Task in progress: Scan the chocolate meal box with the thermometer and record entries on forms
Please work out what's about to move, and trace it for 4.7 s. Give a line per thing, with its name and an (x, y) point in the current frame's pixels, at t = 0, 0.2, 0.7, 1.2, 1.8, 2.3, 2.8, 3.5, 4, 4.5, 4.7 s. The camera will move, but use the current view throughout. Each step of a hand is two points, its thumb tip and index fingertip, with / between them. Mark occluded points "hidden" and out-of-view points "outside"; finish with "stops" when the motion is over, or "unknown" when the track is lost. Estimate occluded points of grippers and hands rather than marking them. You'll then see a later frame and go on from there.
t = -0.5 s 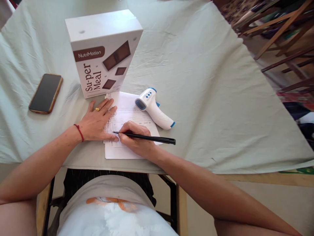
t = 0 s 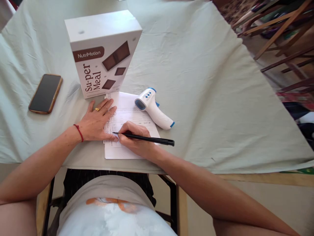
black pen: (144, 138) (144, 138) (145, 138) (145, 137) (146, 136) (146, 136) (147, 135) (148, 134) (139, 131) (131, 131) (133, 147)
right hand: (121, 134)/(123, 139) (121, 134)/(124, 139) (122, 134)/(125, 137) (122, 134)/(125, 138) (123, 134)/(126, 136) (124, 134)/(126, 137) (124, 133)/(127, 136) (126, 133)/(128, 137) (133, 118)/(123, 114) (128, 118)/(122, 112) (142, 113)/(149, 98)

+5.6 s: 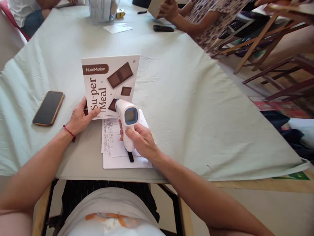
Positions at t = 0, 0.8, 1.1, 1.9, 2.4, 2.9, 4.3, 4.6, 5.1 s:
white chocolate meal box: (110, 87) (110, 87) (110, 86) (109, 85) (108, 84) (102, 82) (102, 74) stops
white and blue infrared thermometer: (128, 122) (126, 122) (124, 123) (146, 122) (147, 118) (140, 114) (138, 105) stops
left hand: (103, 109)/(97, 103) (102, 108)/(97, 103) (103, 109)/(98, 102) (102, 108)/(96, 100) (102, 108)/(96, 100) (97, 107)/(83, 89) (120, 173)/(121, 136) (119, 163)/(120, 145) (119, 162)/(122, 147)
right hand: (123, 129)/(125, 134) (121, 127)/(125, 133) (121, 131)/(120, 132) (138, 137)/(131, 131) (133, 131)/(135, 126) (134, 122)/(142, 123) (136, 115)/(137, 97) (123, 108)/(121, 109) (122, 104)/(119, 104)

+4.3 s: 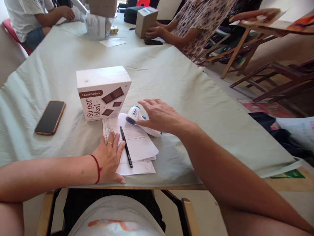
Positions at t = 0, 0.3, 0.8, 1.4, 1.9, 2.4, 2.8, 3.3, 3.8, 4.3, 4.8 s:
black pen: (126, 147) (126, 147) (126, 147) (126, 147) (126, 147) (126, 147) (128, 138) (136, 138) (151, 140) (155, 147) (152, 149)
left hand: (123, 180)/(122, 142) (122, 170)/(122, 152) (122, 169)/(123, 154) (120, 158)/(122, 146) (123, 158)/(127, 149) (124, 157)/(128, 149) (125, 162)/(128, 151) (126, 162)/(129, 151) (131, 194)/(139, 161) (132, 179)/(139, 164) (133, 179)/(141, 164)
right hand: (135, 121)/(135, 105) (122, 115)/(121, 115) (121, 111)/(119, 111) (121, 109)/(121, 109) (123, 104)/(122, 106) (122, 110)/(122, 111) (126, 121)/(123, 120) (124, 131)/(125, 122) (124, 139)/(123, 137) (124, 143)/(126, 147) (122, 143)/(123, 146)

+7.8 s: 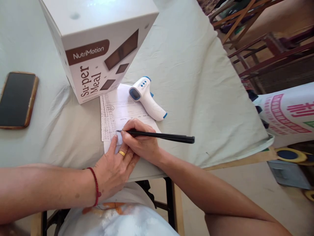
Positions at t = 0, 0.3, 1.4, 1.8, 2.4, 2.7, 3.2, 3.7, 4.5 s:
white chocolate meal box: (98, 45) (98, 45) (91, 40) (89, 39) (103, 65) (103, 64) (109, 52) (111, 46) (113, 43)
white and blue infrared thermometer: (146, 97) (146, 97) (141, 91) (164, 83) (155, 104) (134, 103) (137, 105) (138, 108) (139, 111)
black pen: (156, 135) (157, 134) (126, 124) stops
right hand: (125, 132)/(127, 136) (126, 131)/(128, 135) (140, 105)/(145, 93) (152, 99)/(152, 86) (155, 119)/(136, 118) (131, 112)/(123, 115) (130, 114)/(126, 117) (132, 117)/(121, 118) (131, 117)/(126, 121)

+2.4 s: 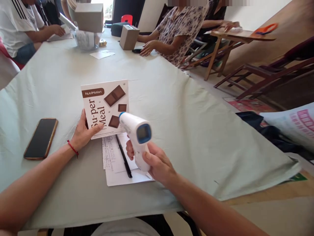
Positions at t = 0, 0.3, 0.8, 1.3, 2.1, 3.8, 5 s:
white chocolate meal box: (105, 109) (105, 108) (108, 103) (109, 100) (110, 99) (107, 108) (107, 108)
white and blue infrared thermometer: (138, 139) (126, 137) (128, 139) (127, 142) (129, 143) (150, 141) (150, 141)
left hand: (104, 123)/(95, 112) (104, 125)/(96, 113) (109, 128)/(99, 112) (110, 129)/(100, 112) (111, 128)/(102, 111) unknown
right hand: (140, 150)/(130, 148) (125, 144)/(122, 146) (124, 146)/(125, 147) (124, 148)/(120, 148) (124, 148)/(124, 151) (161, 135)/(160, 120) unknown

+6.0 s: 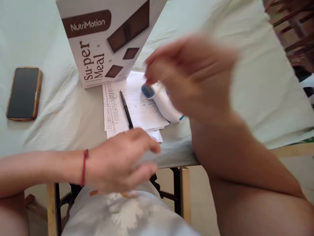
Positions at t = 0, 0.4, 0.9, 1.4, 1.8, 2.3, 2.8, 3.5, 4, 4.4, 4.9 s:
black pen: (127, 110) (131, 119) (175, 100) (166, 130) (163, 131) (163, 131) (164, 131) (166, 131) stops
left hand: (148, 145)/(154, 139) (134, 169)/(147, 151) (138, 172)/(154, 154) (134, 159)/(148, 149) (135, 166)/(148, 150) (133, 170)/(146, 152) (134, 167)/(146, 152) (134, 165)/(147, 151) (133, 165)/(147, 151) (134, 163)/(149, 150) (134, 161)/(148, 149)

